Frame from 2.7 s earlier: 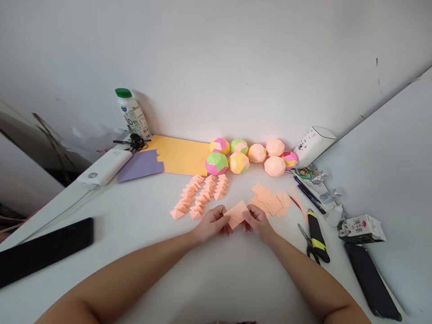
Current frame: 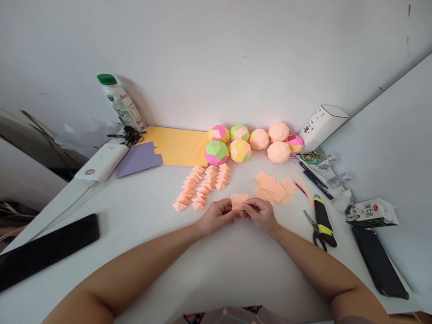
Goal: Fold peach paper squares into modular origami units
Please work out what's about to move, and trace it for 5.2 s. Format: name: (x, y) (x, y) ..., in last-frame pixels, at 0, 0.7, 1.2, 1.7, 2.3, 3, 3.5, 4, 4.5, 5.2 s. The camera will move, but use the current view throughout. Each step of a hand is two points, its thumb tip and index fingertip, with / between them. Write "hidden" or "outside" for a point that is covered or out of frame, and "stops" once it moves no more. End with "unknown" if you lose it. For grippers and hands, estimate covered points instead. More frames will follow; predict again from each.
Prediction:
right hand: (244, 206)/(242, 207) (244, 207)/(242, 206) (244, 205)/(246, 198) (241, 206)/(241, 211) (242, 206)/(242, 213) (242, 207)/(243, 214) (241, 212)/(242, 216) (246, 213)/(246, 213) (241, 215)/(241, 215) (248, 208)/(248, 212)

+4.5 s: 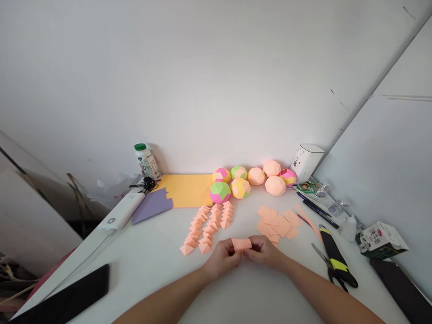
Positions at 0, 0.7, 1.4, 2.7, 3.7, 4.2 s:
peach paper square: (242, 244) (247, 239) (241, 236) (245, 253) stops
left hand: (242, 255)/(242, 257) (243, 247)/(236, 247) (239, 238)/(234, 238) (244, 250)/(241, 250) (245, 254)/(251, 244) (246, 252)/(252, 253)
right hand: (245, 253)/(246, 254) (252, 245)/(252, 249) (251, 246)/(246, 236) (244, 248)/(249, 251) (246, 250)/(250, 253) (246, 248)/(248, 246)

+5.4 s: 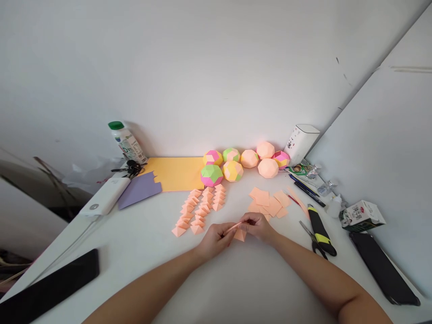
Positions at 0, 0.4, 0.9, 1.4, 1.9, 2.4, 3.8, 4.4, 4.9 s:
left hand: (236, 228)/(241, 235) (237, 228)/(233, 242) (236, 229)/(240, 230) (234, 225)/(237, 224) (236, 227)/(236, 224) (235, 226)/(236, 223) (229, 223)/(227, 227) (233, 228)/(232, 231) (231, 226)/(229, 230)

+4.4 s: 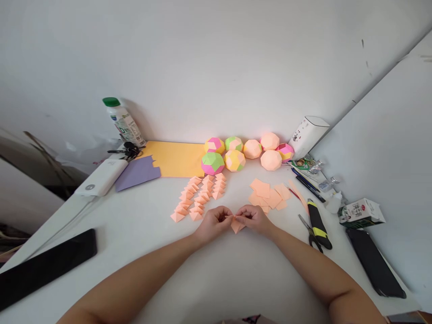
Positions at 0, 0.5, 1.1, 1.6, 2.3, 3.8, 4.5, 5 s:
peach paper square: (236, 224) (238, 221) (237, 219) (236, 215) (235, 216) (236, 216) (236, 219) (235, 219)
left hand: (233, 217)/(232, 220) (232, 215)/(229, 219) (229, 213)/(226, 216) (226, 207)/(224, 211) (231, 211)/(229, 205) (234, 217)/(237, 209) (235, 217)/(241, 217) (236, 217)/(243, 216)
right hand: (236, 217)/(237, 219) (238, 216)/(239, 217) (245, 212)/(246, 214) (242, 210)/(244, 212) (241, 211)/(240, 211) (239, 216)/(241, 220) (240, 214)/(238, 214) (240, 215)/(238, 215)

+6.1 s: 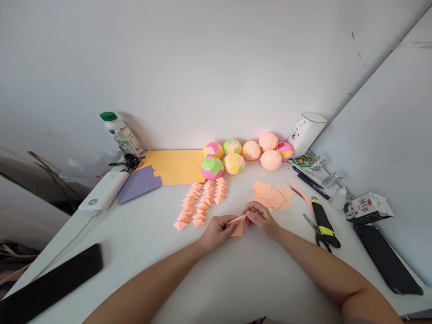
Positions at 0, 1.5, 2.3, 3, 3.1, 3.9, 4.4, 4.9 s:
left hand: (239, 222)/(243, 228) (235, 222)/(232, 225) (237, 222)/(236, 226) (237, 227)/(234, 229) (235, 224)/(233, 227) (230, 211)/(228, 216) (232, 214)/(234, 215) (235, 219)/(236, 212)
right hand: (246, 213)/(244, 215) (241, 221)/(240, 223) (242, 221)/(242, 223) (244, 226)/(245, 226) (245, 224)/(248, 224) (243, 216)/(245, 217) (244, 214)/(243, 213) (243, 215)/(240, 211)

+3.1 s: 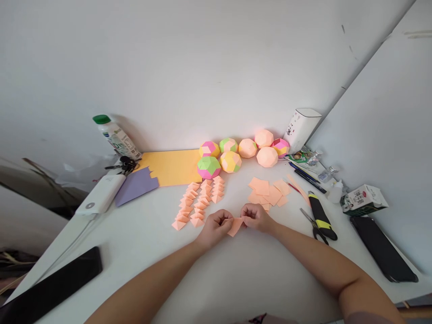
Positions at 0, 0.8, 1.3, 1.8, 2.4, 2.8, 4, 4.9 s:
left hand: (233, 222)/(230, 224) (227, 209)/(225, 214) (229, 211)/(232, 212) (232, 216)/(233, 210) (233, 218)/(234, 211) (233, 218)/(235, 212) (235, 217)/(234, 221) (234, 218)/(234, 222)
right hand: (242, 221)/(245, 220) (240, 213)/(242, 214) (241, 211)/(240, 210) (240, 212)/(237, 208) (238, 216)/(235, 215) (238, 216)/(235, 215) (237, 219)/(236, 219) (236, 220)/(239, 223)

